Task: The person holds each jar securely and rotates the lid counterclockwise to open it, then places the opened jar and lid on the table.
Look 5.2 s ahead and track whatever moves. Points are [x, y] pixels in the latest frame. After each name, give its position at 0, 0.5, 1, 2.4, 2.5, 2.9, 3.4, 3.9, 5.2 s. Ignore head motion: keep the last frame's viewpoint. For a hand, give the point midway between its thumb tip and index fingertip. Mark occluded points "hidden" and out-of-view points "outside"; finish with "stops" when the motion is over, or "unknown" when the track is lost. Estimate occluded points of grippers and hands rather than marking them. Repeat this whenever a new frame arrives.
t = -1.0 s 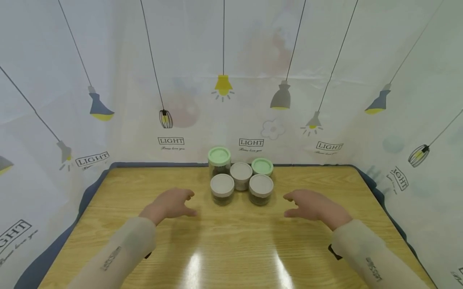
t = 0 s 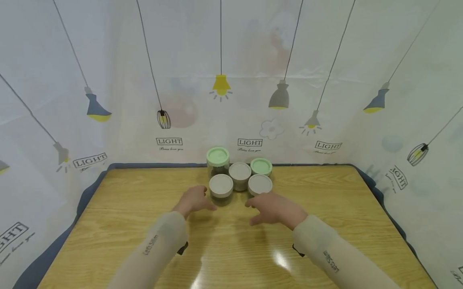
beige round lid: [221, 185] [221, 185] [221, 184] [224, 190] [226, 193] [237, 207] [245, 212] [247, 213] [245, 216]
short clear jar of dark beans: [221, 197] [221, 197] [222, 197] [224, 203] [226, 206] [236, 221] [241, 223] [243, 224] [241, 227]
left hand: [213, 196] [220, 191] [222, 190] [226, 194] [228, 197] [239, 209] [246, 213] [249, 215] [248, 217]
right hand: [247, 211] [243, 213] [242, 214] [246, 206] [246, 204] [239, 205] [240, 210] [242, 210] [239, 212]

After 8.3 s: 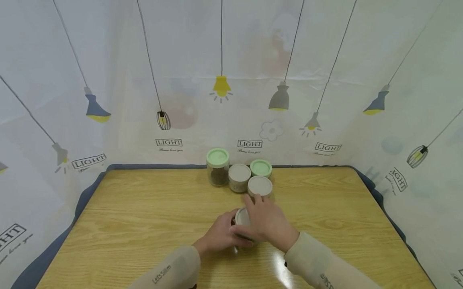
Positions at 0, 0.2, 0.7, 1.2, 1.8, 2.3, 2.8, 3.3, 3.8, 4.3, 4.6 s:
beige round lid: [247, 220] [248, 219] [247, 221] [248, 219] [249, 218] [249, 220] [249, 218] [251, 219] [250, 219] [253, 214] [264, 212]
right hand: [239, 211] [239, 214] [240, 217] [239, 208] [242, 214] [242, 219] [241, 212] [244, 218] [243, 216] [245, 210] [256, 207]

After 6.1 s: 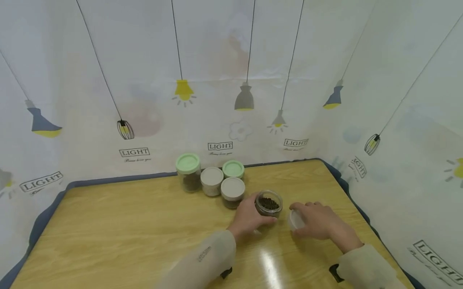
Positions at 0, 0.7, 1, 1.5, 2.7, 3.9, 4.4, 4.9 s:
beige round lid: [298, 219] [303, 220] [300, 219] [300, 220] [294, 222] [290, 223] stops
short clear jar of dark beans: [268, 206] [279, 199] [282, 199] [284, 197] [285, 197] [281, 197] stops
left hand: [269, 201] [277, 195] [280, 194] [282, 193] [285, 193] [262, 213] [244, 217] [227, 210]
right hand: [289, 217] [294, 216] [293, 216] [296, 218] [290, 221] [288, 200] [265, 197] [249, 199]

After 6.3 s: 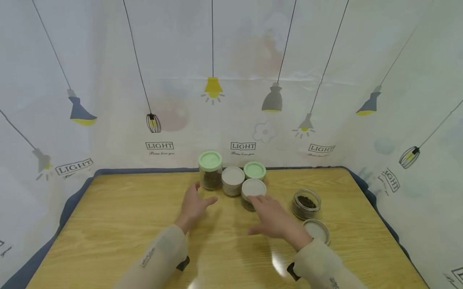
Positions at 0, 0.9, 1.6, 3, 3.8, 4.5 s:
mint green round lid: [211, 161] [210, 160] [210, 161] [206, 182] [228, 208] [235, 216]
tall clear jar with dark contents: [211, 177] [211, 176] [211, 176] [208, 200] [227, 225] [232, 233]
left hand: [209, 186] [213, 174] [213, 172] [212, 192] [232, 214] [239, 223]
right hand: [246, 210] [236, 216] [235, 217] [238, 213] [228, 206] [229, 211]

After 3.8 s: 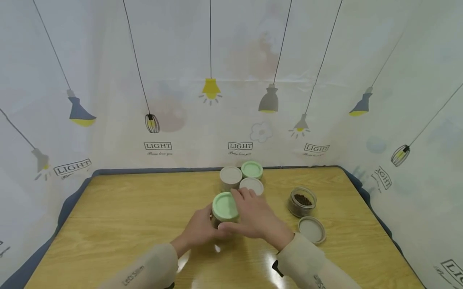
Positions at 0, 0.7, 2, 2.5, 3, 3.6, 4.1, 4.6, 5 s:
mint green round lid: [226, 206] [233, 213] [231, 216] [231, 219] [232, 217] [233, 221] [233, 214] [234, 215] [235, 218]
tall clear jar with dark contents: [225, 222] [230, 231] [229, 233] [229, 235] stops
left hand: [230, 213] [237, 221] [236, 225] [235, 227] [236, 225] [236, 230] [236, 223] [238, 223] [239, 226]
right hand: [226, 204] [227, 209] [225, 214] [226, 216] [227, 214] [229, 221] [227, 210] [227, 213] [232, 217]

